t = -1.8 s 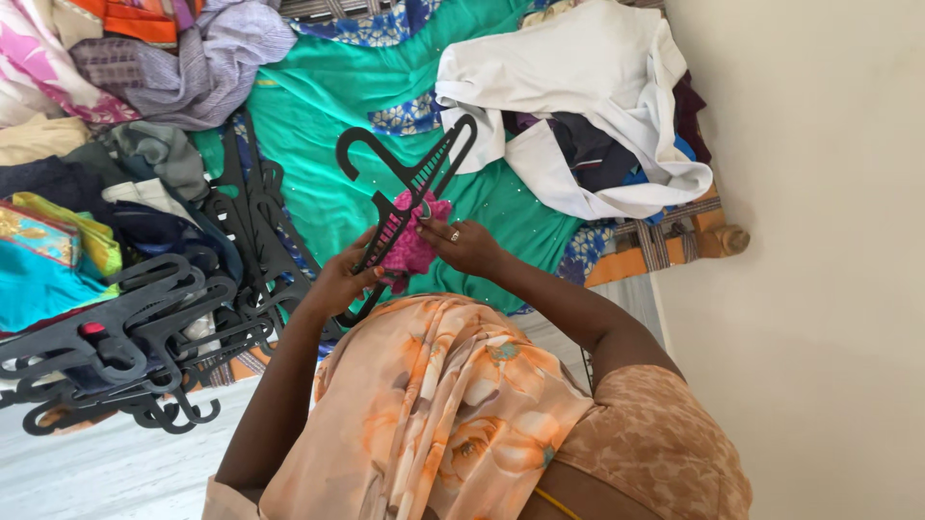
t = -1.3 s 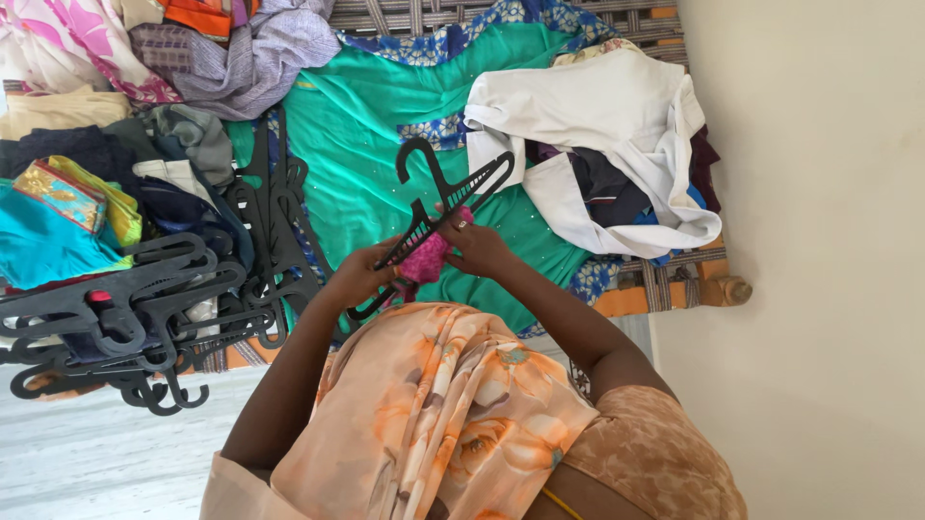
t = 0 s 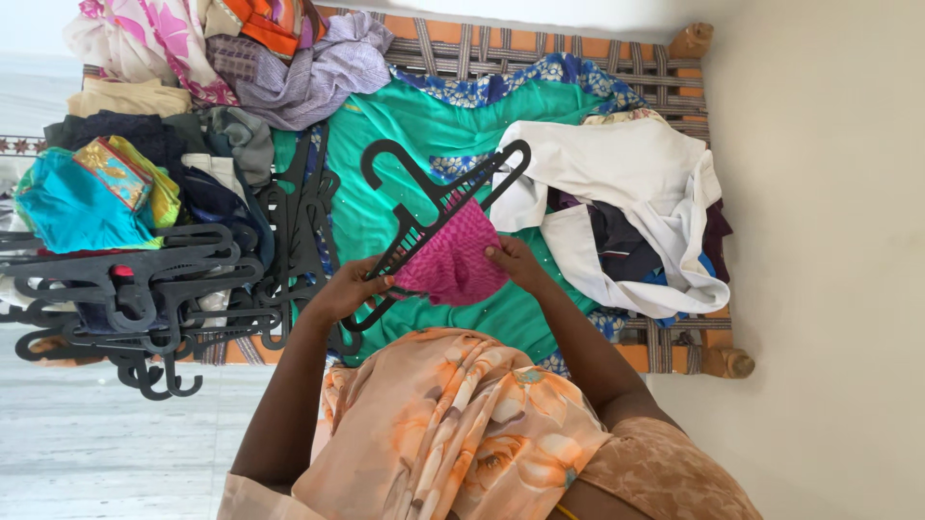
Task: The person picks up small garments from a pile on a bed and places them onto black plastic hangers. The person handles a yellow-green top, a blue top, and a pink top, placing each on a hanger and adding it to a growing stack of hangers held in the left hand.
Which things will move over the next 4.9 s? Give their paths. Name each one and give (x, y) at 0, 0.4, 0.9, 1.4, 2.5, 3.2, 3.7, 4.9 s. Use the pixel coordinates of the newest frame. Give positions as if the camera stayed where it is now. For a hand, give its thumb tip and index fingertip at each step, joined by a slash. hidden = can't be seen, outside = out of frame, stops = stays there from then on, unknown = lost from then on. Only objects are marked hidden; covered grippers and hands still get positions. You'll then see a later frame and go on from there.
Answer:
black plastic hanger: (437, 217) (453, 228) (459, 243) (461, 191) (435, 229) (441, 214) (469, 168) (389, 225)
pink patterned top: (452, 260) (481, 256) (462, 264) (449, 216) (404, 249) (430, 264) (425, 206) (410, 253)
left hand: (394, 278)/(402, 265) (408, 287)/(414, 269) (404, 271)/(411, 254) (426, 233)/(388, 189) (367, 208)/(316, 200) (403, 243)/(401, 242) (386, 226)/(351, 191) (374, 245)/(385, 224)
right hand: (487, 247)/(477, 246) (494, 208)/(492, 210) (503, 241)/(508, 223) (488, 223)/(498, 224) (471, 251)/(478, 254) (492, 239)/(503, 236) (495, 218)/(493, 212) (446, 211)/(455, 210)

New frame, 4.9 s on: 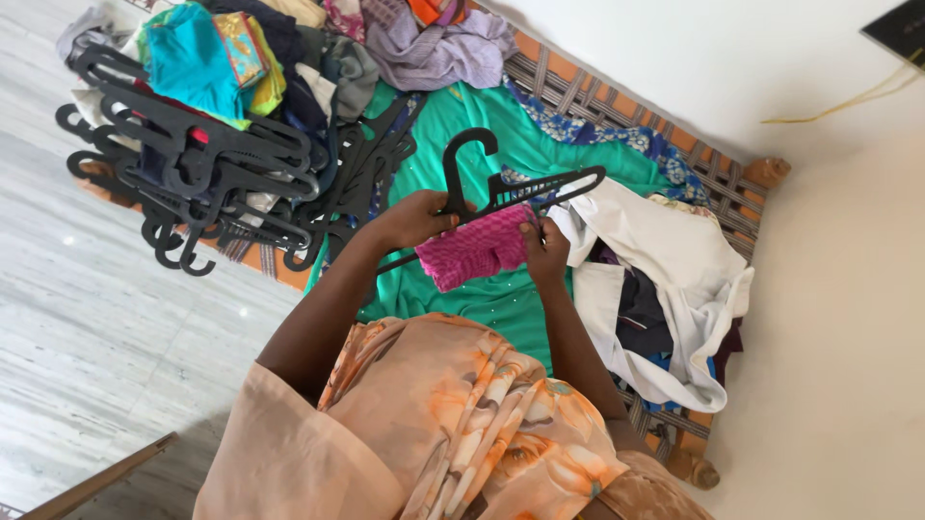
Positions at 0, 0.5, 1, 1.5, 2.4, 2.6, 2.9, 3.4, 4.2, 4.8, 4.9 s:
black plastic hanger: (474, 215) (455, 203) (417, 180) (419, 186) (479, 159) (484, 149) (483, 146) (470, 159) (485, 175) (467, 179) (465, 178)
pink patterned top: (474, 248) (454, 233) (430, 205) (412, 217) (444, 182) (452, 158) (450, 164) (452, 168) (481, 196) (475, 209) (471, 207)
left hand: (454, 226)/(471, 213) (437, 215)/(454, 201) (397, 188)/(416, 179) (402, 172)/(411, 155) (433, 146)/(416, 140) (428, 147)/(418, 132) (424, 139)/(413, 111) (416, 152)/(407, 108) (429, 178)/(419, 177) (415, 192)/(406, 194) (416, 196)/(406, 199)
right hand: (519, 227)/(525, 231) (502, 221)/(513, 212) (484, 188)/(495, 187) (461, 207)/(472, 201) (497, 189)/(500, 187) (499, 186)/(502, 185) (501, 181)/(505, 182) (501, 184)/(507, 180) (561, 188)/(572, 179) (529, 181)/(540, 194) (526, 174)/(545, 177)

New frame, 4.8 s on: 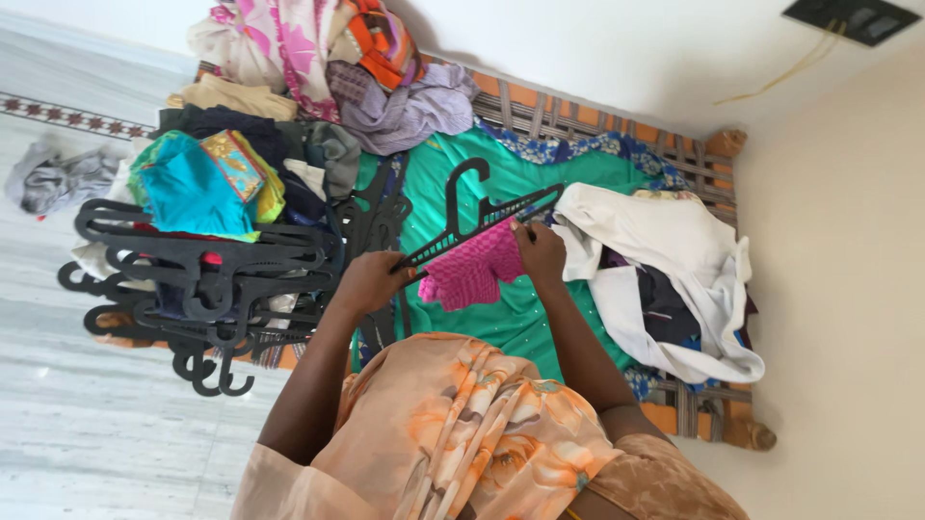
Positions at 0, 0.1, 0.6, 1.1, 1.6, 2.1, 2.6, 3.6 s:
black plastic hanger: (457, 241) (455, 242) (443, 233) (440, 275) (450, 237) (449, 237) (426, 272) (431, 269)
pink patterned top: (473, 266) (469, 266) (464, 246) (455, 297) (462, 267) (439, 269) (446, 306) (441, 312)
left hand: (414, 271)/(406, 274) (416, 274)/(407, 277) (409, 277)/(400, 278) (408, 294)/(403, 288) (442, 269)/(427, 234) (394, 304)/(363, 261) (427, 302)/(411, 288) (421, 295)/(418, 271)
right hand: (514, 225)/(527, 232) (509, 222)/(527, 218) (465, 293)/(472, 271) (482, 274)/(479, 252) (481, 264)/(486, 265) (481, 261)/(475, 254) (465, 284)/(460, 278) (468, 284)/(465, 272)

